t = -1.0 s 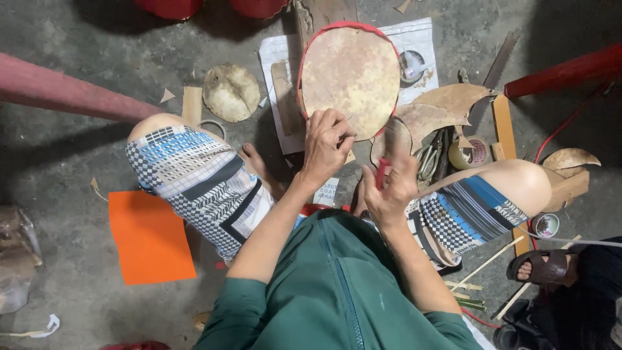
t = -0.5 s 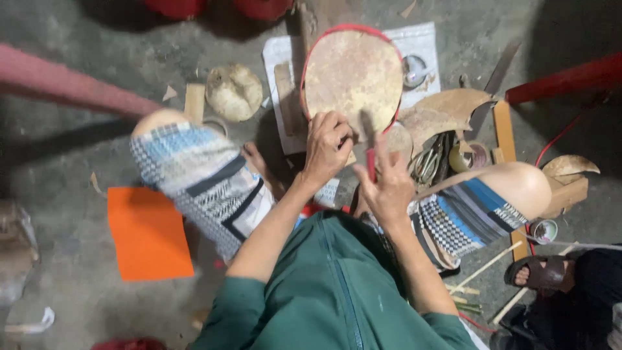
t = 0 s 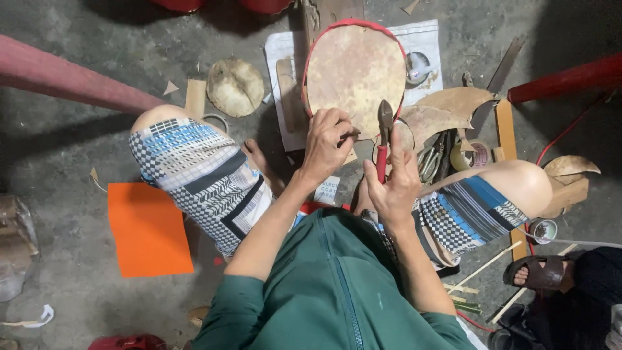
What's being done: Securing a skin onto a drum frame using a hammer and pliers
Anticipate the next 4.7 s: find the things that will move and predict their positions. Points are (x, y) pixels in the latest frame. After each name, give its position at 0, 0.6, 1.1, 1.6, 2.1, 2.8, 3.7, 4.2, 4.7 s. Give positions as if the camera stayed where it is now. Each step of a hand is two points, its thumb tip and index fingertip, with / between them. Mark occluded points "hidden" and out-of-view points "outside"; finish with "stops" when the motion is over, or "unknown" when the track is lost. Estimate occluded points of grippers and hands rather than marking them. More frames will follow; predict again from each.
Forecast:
red-handled pliers: (384, 142) (369, 149) (398, 158) (382, 148) (378, 149) (387, 150) (368, 141) (399, 145) (364, 138)
left hand: (356, 137)/(354, 137) (356, 136)/(355, 138) (355, 135)/(354, 136) (357, 134)/(354, 133) (358, 129)/(353, 133) (352, 134)/(356, 124) (352, 138)/(355, 125) (343, 140)/(353, 125) (342, 138)/(352, 126)
right hand: (362, 161)/(393, 129) (361, 166)/(381, 136) (369, 164)/(398, 136) (364, 164)/(393, 134) (359, 163)/(385, 134) (364, 162)/(388, 133) (360, 157)/(376, 128) (374, 157)/(395, 128) (365, 156)/(374, 131)

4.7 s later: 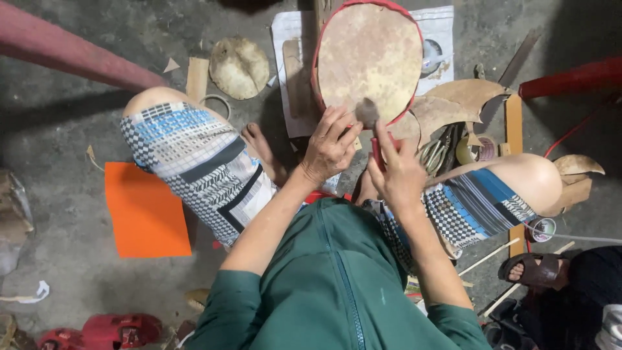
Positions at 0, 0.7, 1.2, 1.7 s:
red-handled pliers: (374, 136) (389, 139) (421, 170) (373, 138)
right hand: (374, 155)/(386, 129) (381, 155)/(396, 126) (384, 160)/(418, 134) (367, 153)/(379, 123)

